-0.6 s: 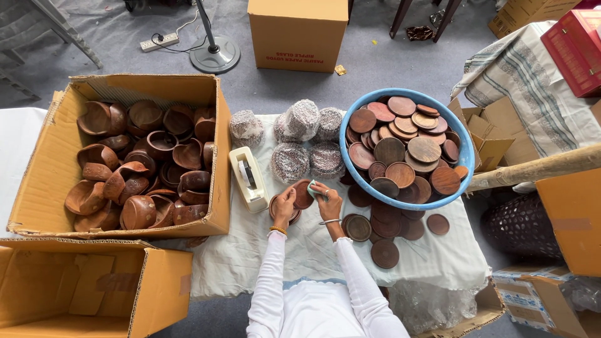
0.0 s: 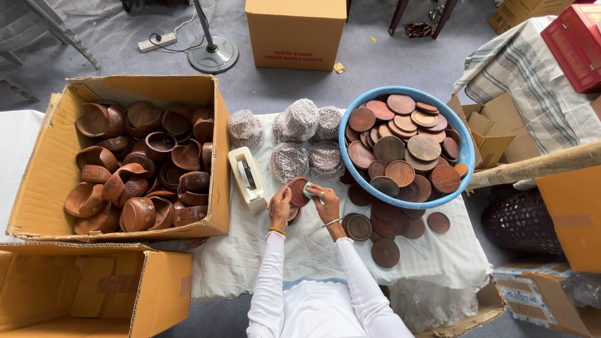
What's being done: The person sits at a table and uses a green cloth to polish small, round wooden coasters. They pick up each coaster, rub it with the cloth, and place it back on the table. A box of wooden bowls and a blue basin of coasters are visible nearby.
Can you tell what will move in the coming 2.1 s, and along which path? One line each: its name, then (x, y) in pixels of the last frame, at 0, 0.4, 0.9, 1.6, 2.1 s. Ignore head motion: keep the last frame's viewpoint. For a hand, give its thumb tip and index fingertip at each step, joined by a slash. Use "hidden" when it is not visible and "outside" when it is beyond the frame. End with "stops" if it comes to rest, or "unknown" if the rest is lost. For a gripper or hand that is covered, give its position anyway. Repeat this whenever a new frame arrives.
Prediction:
round reddish wooden coaster: (298, 192) (299, 190) (271, 198) (278, 206) (278, 206)
green polishing cloth: (310, 191) (297, 193) (328, 198) (320, 202) (319, 197)
left hand: (286, 186)/(290, 181) (289, 187)/(293, 181) (260, 192)/(260, 190) (277, 211)/(267, 197) (284, 223)/(260, 195)
right hand: (312, 195)/(307, 186) (300, 199)/(294, 190) (327, 200)/(329, 190) (321, 200)/(325, 189) (317, 212)/(317, 203)

